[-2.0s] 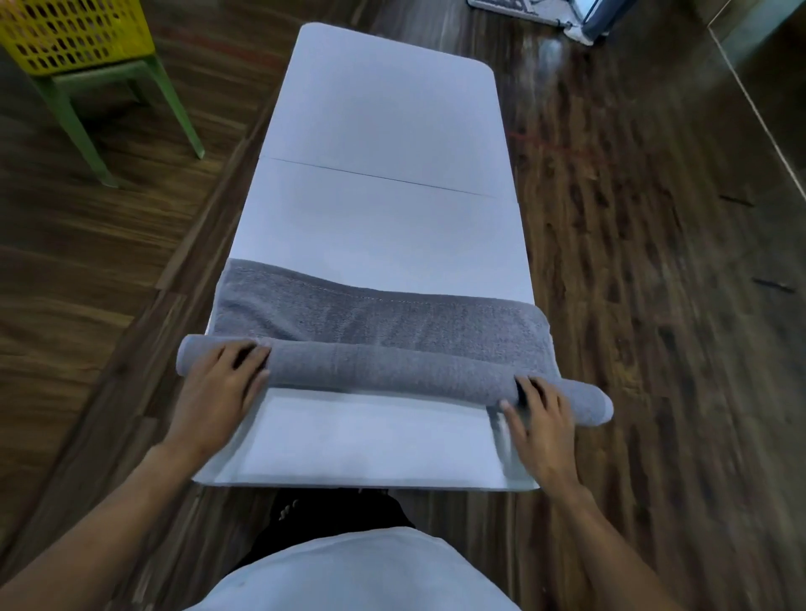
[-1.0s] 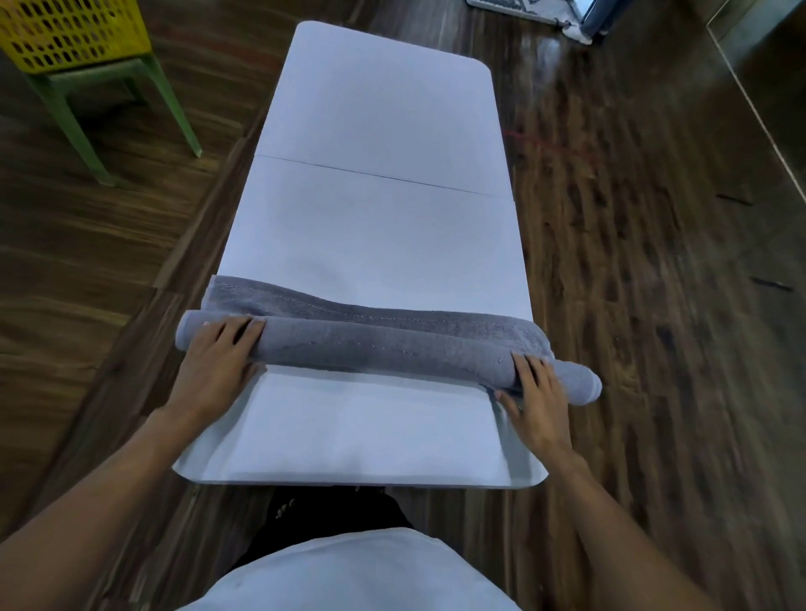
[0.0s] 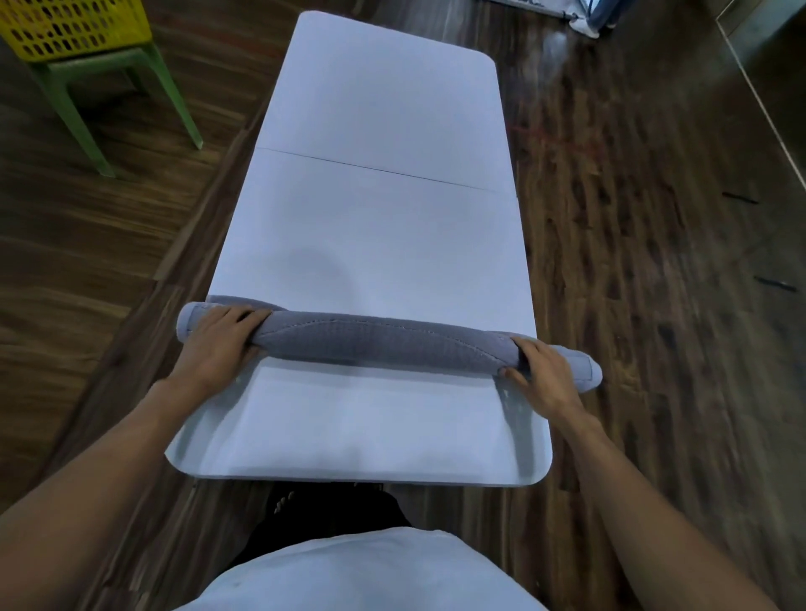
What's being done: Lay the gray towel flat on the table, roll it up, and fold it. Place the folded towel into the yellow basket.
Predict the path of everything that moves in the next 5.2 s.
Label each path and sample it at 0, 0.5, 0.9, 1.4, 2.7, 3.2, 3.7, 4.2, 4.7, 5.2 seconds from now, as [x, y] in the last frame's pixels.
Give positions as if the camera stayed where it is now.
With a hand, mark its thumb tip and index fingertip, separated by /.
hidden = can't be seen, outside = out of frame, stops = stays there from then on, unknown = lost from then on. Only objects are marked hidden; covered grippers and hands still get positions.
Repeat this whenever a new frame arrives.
gray towel: [387, 343] [386, 341] [390, 284] [403, 324] outside outside outside outside outside outside
left hand: [257, 348]/[265, 318] [256, 350]/[258, 312] [324, 344]/[301, 340] [399, 358]/[384, 365] outside outside outside outside outside outside
right hand: [502, 369]/[508, 346] [512, 374]/[524, 350] [456, 359]/[475, 349] [412, 349]/[423, 334] [29, 332]/[105, 271] outside outside outside outside outside

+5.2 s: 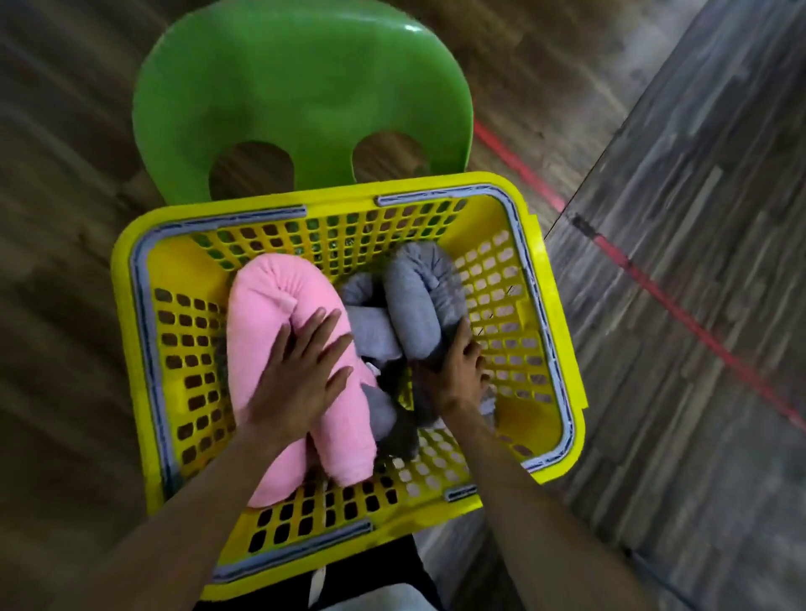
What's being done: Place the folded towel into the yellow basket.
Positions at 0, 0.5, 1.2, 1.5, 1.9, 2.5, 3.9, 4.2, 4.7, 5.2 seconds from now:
gray towel: [428, 315] [427, 316] [422, 338] stops
bright pink rolled towel: [300, 365] [300, 365] [297, 363] [300, 361] [268, 317] [185, 206] [228, 226] stops
gray rolled towel: [375, 365] [375, 365] [375, 365] [375, 365] [375, 365] [375, 365] [385, 405] [442, 352] [398, 337] [390, 346]
salmon pink rolled towel: hidden hidden hidden hidden hidden [304, 420] [304, 420] [304, 420] [304, 420] [299, 383]
left hand: [346, 367]/[345, 333] [348, 369]/[310, 315] [331, 368]/[229, 338] [315, 369]/[242, 338] [247, 340]/[181, 305] [182, 289]/[112, 256] [368, 402]/[301, 377] [425, 358]/[387, 306] [372, 349]/[341, 319] [308, 384]/[260, 397]
right hand: [413, 359]/[468, 324] [407, 367]/[453, 322] [338, 391]/[340, 362] [324, 406]/[340, 358] [301, 382]/[324, 323] [263, 291]/[289, 235] [407, 367]/[413, 365] [478, 323]/[482, 333] [420, 350]/[426, 336] [328, 385]/[323, 354]

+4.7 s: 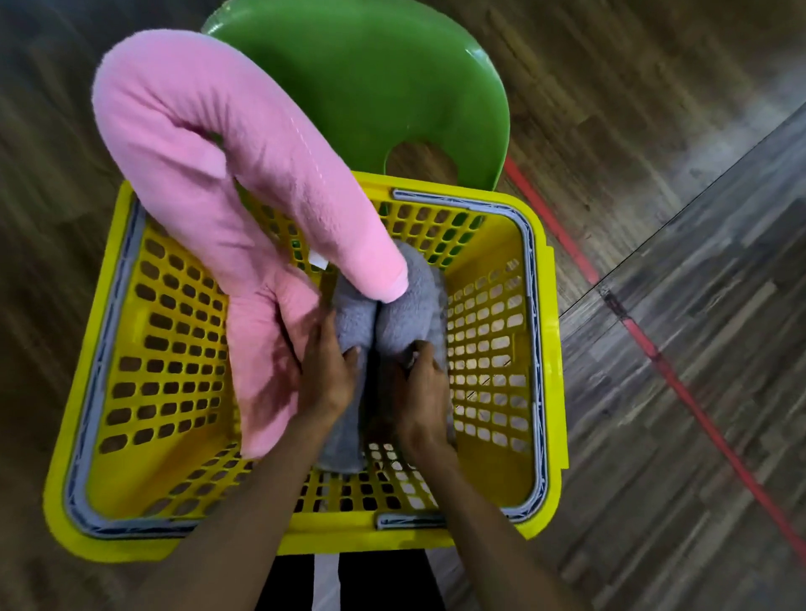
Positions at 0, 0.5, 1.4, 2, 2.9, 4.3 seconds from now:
gray rolled towel: [382, 340] [370, 347] [370, 347] [370, 347] [376, 349] [241, 349]
salmon pink rolled towel: [271, 359] [259, 352] [250, 362] [249, 363] [308, 371] [308, 371]
left hand: [353, 348]/[331, 308] [280, 370]/[230, 370] [251, 364]/[225, 349] [287, 352]/[273, 333] [354, 347]/[340, 345] [307, 281]/[295, 263]
right hand: [401, 361]/[412, 349] [293, 367]/[300, 336] [269, 369]/[303, 365] [348, 372]/[337, 364] [379, 352]/[419, 329] [398, 265]/[425, 250]

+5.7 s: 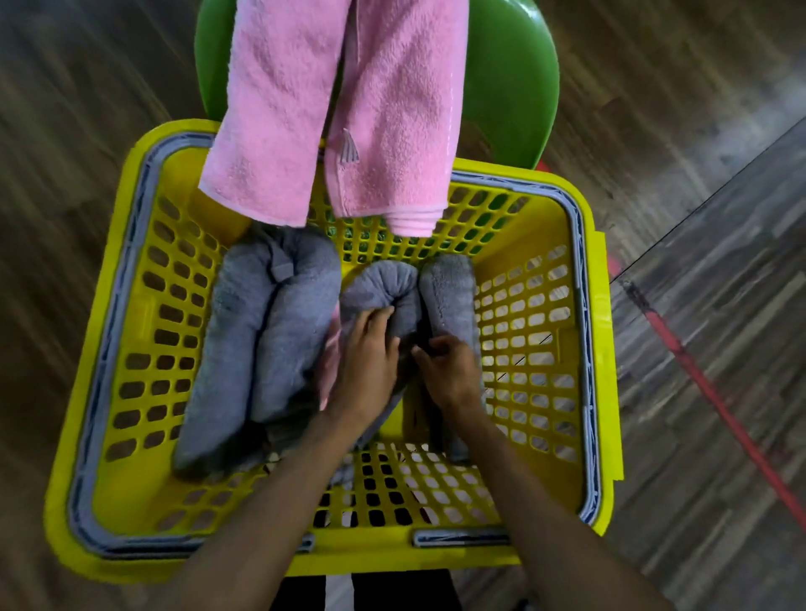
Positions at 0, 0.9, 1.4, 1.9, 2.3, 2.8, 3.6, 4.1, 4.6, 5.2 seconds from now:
gray towel: [451, 321] [437, 329] [386, 349] [265, 321] [262, 330] [262, 330] [262, 330] [262, 330] [278, 340] [422, 356]
gray rolled towel: [378, 309] [378, 309] [378, 309] [378, 309] [392, 334] [420, 329] [422, 342] [418, 345] [423, 347] hidden
left hand: [393, 333]/[388, 304] [423, 343]/[398, 311] [352, 306]/[338, 302] [246, 316]/[240, 285] [379, 308]/[363, 278] [391, 297]/[379, 276] [411, 350]/[372, 330] [401, 366]/[362, 325] [255, 324]/[212, 287] [403, 314]/[372, 292]
right hand: [420, 345]/[434, 337] [449, 366]/[466, 351] [408, 345]/[425, 344] [312, 342]/[325, 331] [384, 351]/[407, 358] [438, 353]/[463, 340] [441, 357]/[479, 323] [440, 368]/[475, 325] [291, 331]/[341, 298] [453, 334]/[478, 304]

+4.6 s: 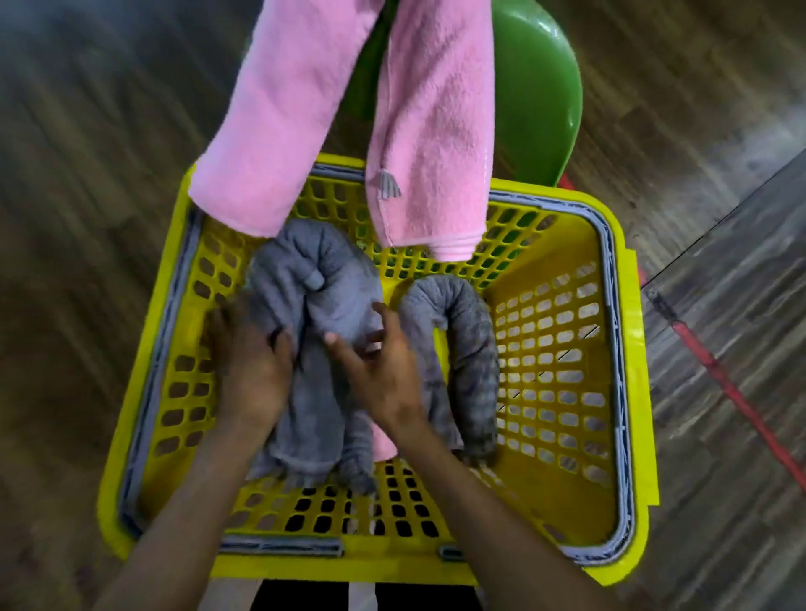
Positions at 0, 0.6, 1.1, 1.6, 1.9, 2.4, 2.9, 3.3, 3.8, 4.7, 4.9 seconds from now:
gray towel: [311, 346] [451, 363] [451, 352] [404, 372] stops
bright pink rolled towel: [378, 101] [378, 101] [378, 101] [378, 101] [378, 101] [378, 101] [387, 58] [371, 79] [324, 317] [324, 350] [317, 352]
gray rolled towel: [356, 454] [356, 454] [356, 454] [324, 353] [412, 357] [470, 351] [461, 358] stops
left hand: [289, 332]/[250, 297] [430, 323]/[400, 301] [388, 323]/[370, 305] [302, 333]/[266, 305] [389, 330]/[356, 297] [463, 348]/[420, 319] [312, 121]/[279, 83] [305, 127]/[260, 79] [284, 366]/[255, 335] [293, 353]/[259, 329] [406, 326]/[375, 300]
right hand: [324, 339]/[370, 307] [479, 342]/[503, 313] [459, 342]/[487, 302] [345, 358]/[387, 310] [447, 343]/[481, 295] [496, 367]/[527, 315] [412, 143]/[488, 97] [417, 156]/[454, 147] [352, 377]/[378, 347] [366, 373]/[373, 352] [455, 334]/[463, 317]

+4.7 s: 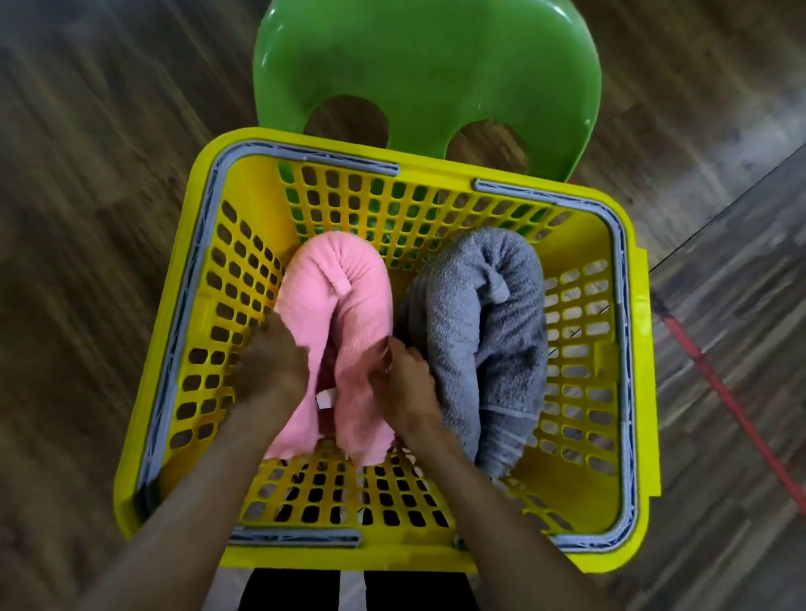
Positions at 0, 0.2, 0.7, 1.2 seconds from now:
gray rolled towel: [485, 346] [485, 346] [503, 348] [502, 347]
left hand: [304, 343]/[269, 318] [421, 318]/[390, 291] [443, 369]/[421, 303] [460, 376]/[440, 312]
right hand: [377, 363]/[383, 343] [470, 327]/[478, 310] [518, 396]/[533, 319] [489, 366]/[532, 320]

